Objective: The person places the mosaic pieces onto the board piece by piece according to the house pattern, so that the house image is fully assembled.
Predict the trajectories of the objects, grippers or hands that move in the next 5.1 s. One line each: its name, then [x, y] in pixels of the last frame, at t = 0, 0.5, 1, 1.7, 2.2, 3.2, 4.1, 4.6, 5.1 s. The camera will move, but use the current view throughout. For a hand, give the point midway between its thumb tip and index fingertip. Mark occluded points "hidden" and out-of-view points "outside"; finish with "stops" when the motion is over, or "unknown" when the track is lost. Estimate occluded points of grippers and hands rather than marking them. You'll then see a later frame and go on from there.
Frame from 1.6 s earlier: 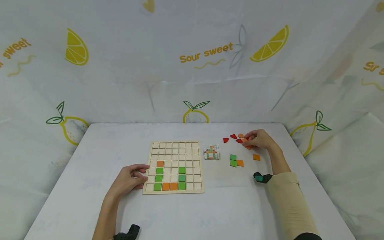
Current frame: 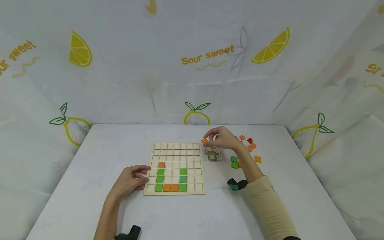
light orange square tile: [205, 141] [182, 150] [170, 162] stops
right hand: [209, 143] [186, 153] [175, 165] [174, 166] [178, 161] [225, 139] [255, 147] stops

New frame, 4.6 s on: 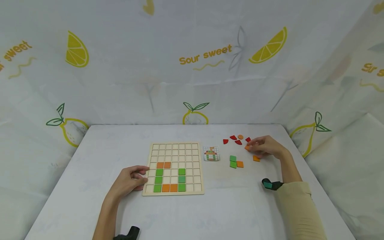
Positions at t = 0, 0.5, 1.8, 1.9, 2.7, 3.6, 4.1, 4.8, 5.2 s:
light orange square tile: [248, 148] [248, 148] [247, 148] [246, 148] [217, 144] [179, 161] [175, 165] stops
right hand: [254, 147] [253, 149] [253, 150] [252, 150] [223, 147] [184, 164] [179, 167] stops

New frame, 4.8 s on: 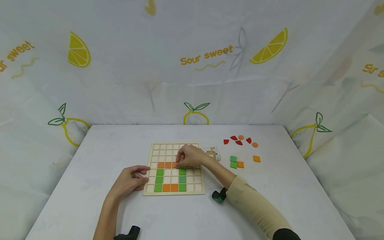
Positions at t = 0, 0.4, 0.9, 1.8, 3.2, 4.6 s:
bright orange square tile: [241, 164] [241, 164] [241, 164] [241, 164] [241, 165] [215, 155]
right hand: [181, 166] [181, 166] [183, 163] [222, 150] [247, 167] [222, 158]

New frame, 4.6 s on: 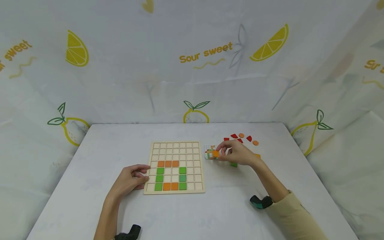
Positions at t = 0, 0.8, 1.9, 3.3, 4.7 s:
bright orange square tile: [215, 153] [189, 157] [182, 163] stops
right hand: [223, 157] [195, 159] [189, 165] [222, 141] [232, 140]

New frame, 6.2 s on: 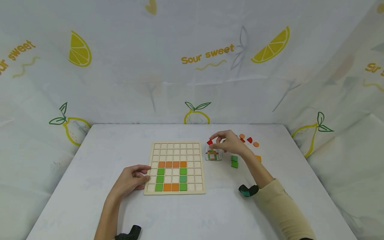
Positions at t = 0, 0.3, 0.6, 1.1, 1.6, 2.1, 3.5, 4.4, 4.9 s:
red quarter-circle tile: [210, 142] [201, 149] [195, 157] [190, 164] stops
right hand: [215, 145] [206, 152] [199, 160] [194, 167] [196, 166] [198, 163] [241, 138] [236, 142] [235, 141]

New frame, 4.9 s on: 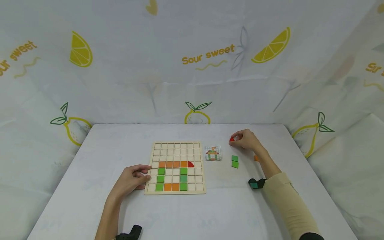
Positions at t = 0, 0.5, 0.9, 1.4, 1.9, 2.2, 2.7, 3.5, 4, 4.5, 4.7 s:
red quarter-circle tile: [232, 140] [220, 139] [202, 143] [175, 152] [160, 162] [157, 163] stops
right hand: [236, 141] [223, 142] [205, 145] [178, 155] [163, 165] [160, 166] [160, 165] [162, 163] [174, 150] [196, 141] [205, 138]

